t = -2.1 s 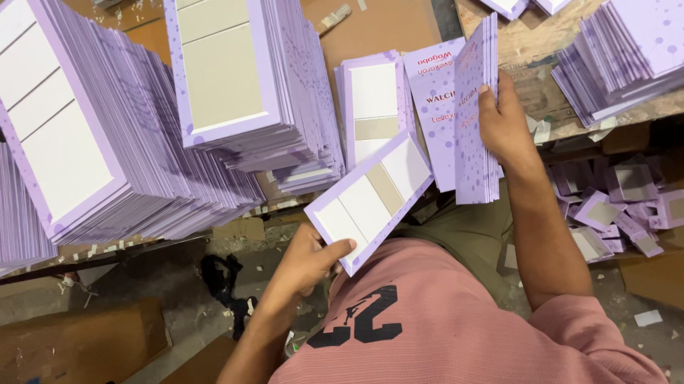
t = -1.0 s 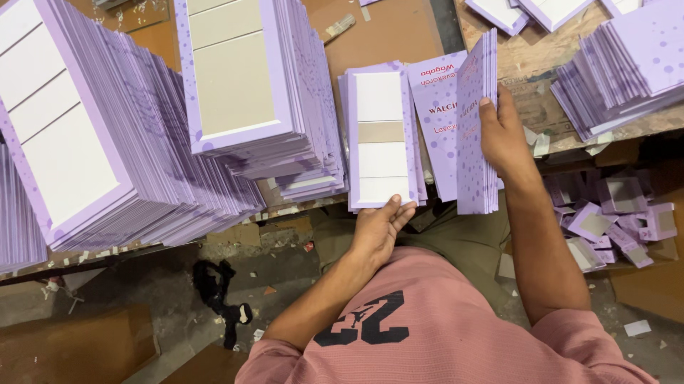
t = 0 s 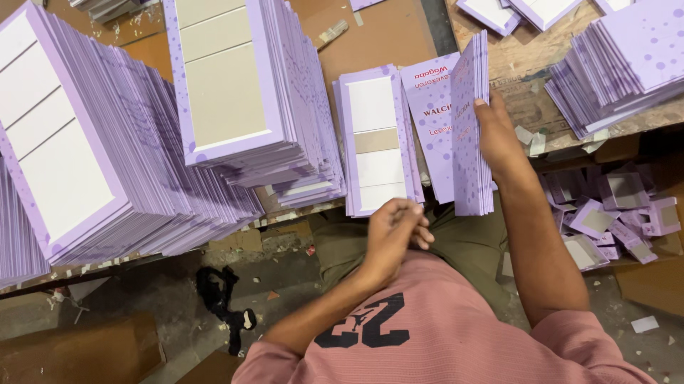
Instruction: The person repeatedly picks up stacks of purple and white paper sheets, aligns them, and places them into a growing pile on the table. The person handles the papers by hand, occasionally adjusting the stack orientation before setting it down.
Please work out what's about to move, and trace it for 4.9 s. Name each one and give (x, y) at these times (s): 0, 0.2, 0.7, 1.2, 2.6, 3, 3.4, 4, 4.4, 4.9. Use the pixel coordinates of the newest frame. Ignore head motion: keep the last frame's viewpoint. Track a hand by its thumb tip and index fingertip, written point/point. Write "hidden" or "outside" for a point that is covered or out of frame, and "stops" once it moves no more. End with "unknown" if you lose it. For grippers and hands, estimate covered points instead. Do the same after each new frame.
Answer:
purple card with white panels: hidden hidden (444, 131) (413, 80) (381, 162) (381, 143) (376, 140) stops
left hand: (418, 209)/(422, 211) (467, 184)/(457, 178) (443, 164)/(433, 155) (417, 139)/(408, 120) (373, 240)/(375, 225) (397, 205)/(399, 198) (400, 211)/(405, 216) (475, 155)/(457, 146) (469, 150)/(441, 129) (430, 152)/(435, 139)

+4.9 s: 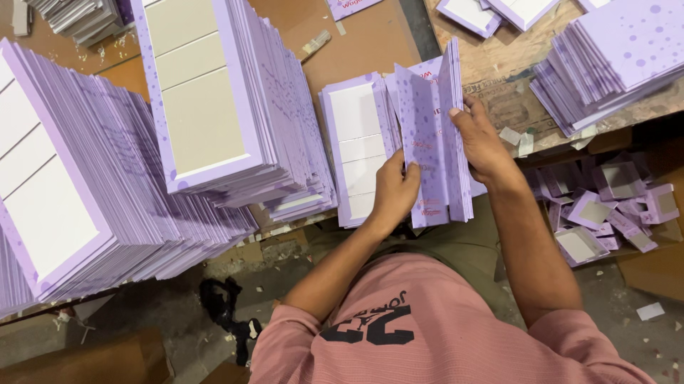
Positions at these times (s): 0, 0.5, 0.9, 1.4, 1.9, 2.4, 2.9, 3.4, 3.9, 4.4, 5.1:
purple card with white panels: (421, 144) (345, 152) (362, 160) (362, 160) (362, 160) (362, 160) (362, 160) (362, 160) (362, 160) hidden hidden
purple card with white panels: hidden hidden hidden hidden (434, 134) (382, 103) (366, 134) (337, 162) (313, 176) (359, 154) (368, 152)
left hand: (415, 161)/(420, 147) (378, 166)/(352, 126) (440, 148)/(416, 114) (458, 147)/(433, 115) (430, 149)/(421, 126) (375, 136)/(361, 114) (344, 162)/(322, 129) (318, 192)/(307, 178) (289, 212)/(287, 229) (376, 209)/(374, 198) (435, 204)/(432, 217)

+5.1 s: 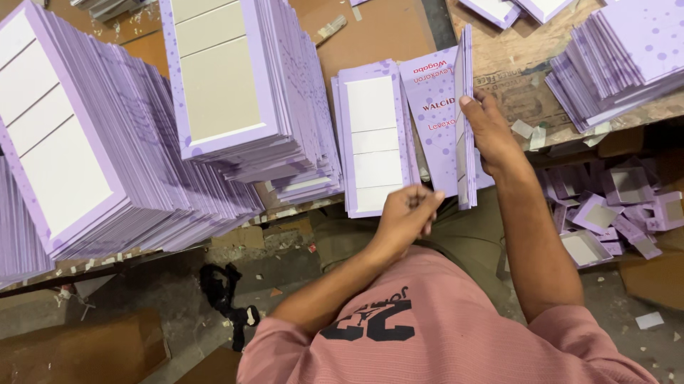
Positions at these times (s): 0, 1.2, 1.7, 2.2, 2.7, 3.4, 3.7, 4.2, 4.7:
purple card with white and beige panels: hidden (449, 121) (448, 111) (375, 132) (369, 147) stops
purple card with white panels: hidden hidden hidden hidden hidden hidden hidden (446, 124) (433, 103)
left hand: (439, 196)/(435, 209) (449, 156)/(444, 152) (447, 147)/(438, 117) (394, 172)/(386, 126) (407, 173)/(389, 129) (469, 145)/(459, 121) (467, 145)/(448, 115) (447, 152)/(435, 116) (425, 133)/(408, 109)

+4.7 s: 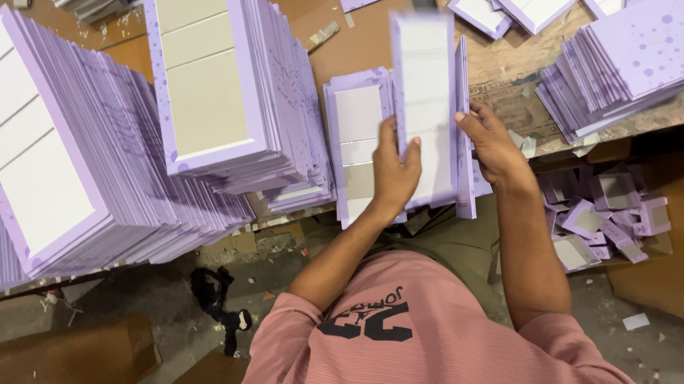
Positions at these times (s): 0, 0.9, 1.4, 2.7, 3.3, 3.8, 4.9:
purple card with white panels: (424, 110) (396, 143) (368, 151) (364, 152) (364, 152) (364, 152) hidden
purple card with white panels: hidden hidden hidden hidden hidden (436, 141) (370, 157)
left hand: (416, 140)/(400, 116) (353, 156)/(341, 119) (339, 164)/(350, 187) (442, 180)/(434, 187) (460, 175)/(451, 178) (434, 181)/(424, 177) (353, 195)/(335, 169)

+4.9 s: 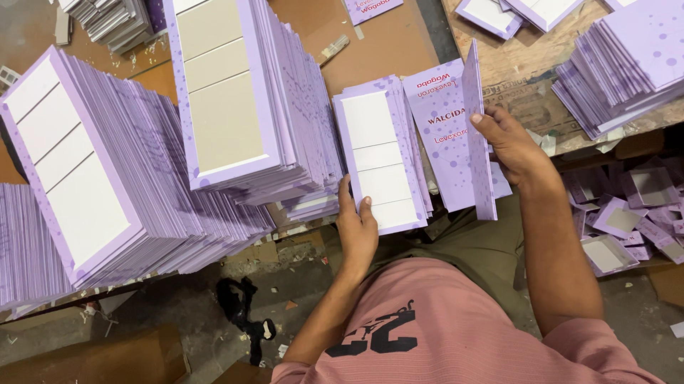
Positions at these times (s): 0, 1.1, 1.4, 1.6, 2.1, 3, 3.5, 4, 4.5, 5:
purple card with white and beige panels: hidden hidden hidden hidden hidden hidden (474, 135) (481, 137) (409, 118) (446, 104)
purple card with white panels: hidden hidden hidden hidden hidden hidden (486, 139) (490, 150) (488, 153) (471, 147)
left hand: (364, 199)/(345, 174) (486, 179)/(466, 160) (487, 178)/(467, 156) (490, 179)/(474, 157) (499, 183)/(486, 160) (491, 183)/(475, 157) (467, 186)/(464, 141) (463, 182)/(463, 126) (399, 169)/(369, 125) (377, 184)/(372, 164)
right hand: (474, 117)/(471, 112) (475, 116)/(468, 111) (474, 115)/(471, 112) (475, 118)/(477, 109) (486, 121)/(495, 105) (482, 139)/(499, 108) (478, 146)/(490, 106) (483, 153)/(484, 114) (500, 178)/(515, 141) (515, 146)/(562, 104)

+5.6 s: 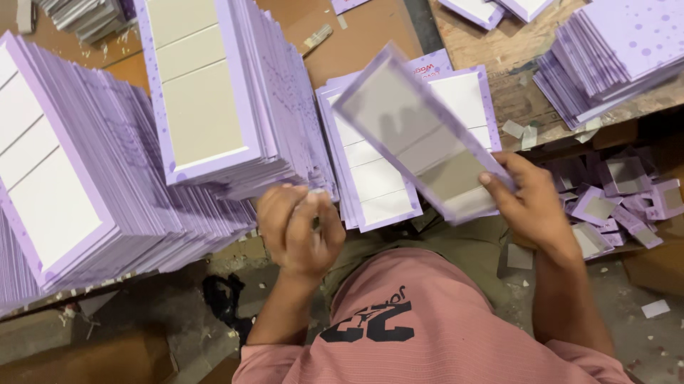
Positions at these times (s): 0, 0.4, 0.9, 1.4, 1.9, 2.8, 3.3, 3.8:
stack of purple and white cards: (369, 153) (369, 153) (369, 153) (369, 153) (365, 144) (389, 148) (475, 112) (510, 99)
purple card with white and beige panels: (422, 134) (352, 150) (336, 146) (336, 146) hidden hidden hidden hidden
purple card with white panels: (467, 123) (467, 123) (465, 142) (385, 135) (353, 141) (371, 145) hidden hidden
left hand: (332, 190)/(323, 190) (341, 192)/(330, 178) (360, 188)/(347, 171) (346, 197)/(330, 192) (344, 199)/(331, 197) (389, 201)/(388, 186) (429, 210)/(401, 151) (466, 154)/(440, 98)
right hand: (479, 179)/(478, 165) (413, 189)/(416, 169) (493, 193)/(497, 191) (427, 182)/(425, 174) (393, 171)/(403, 162) (415, 172)/(424, 167) (460, 151)/(488, 100) (465, 153)/(478, 124)

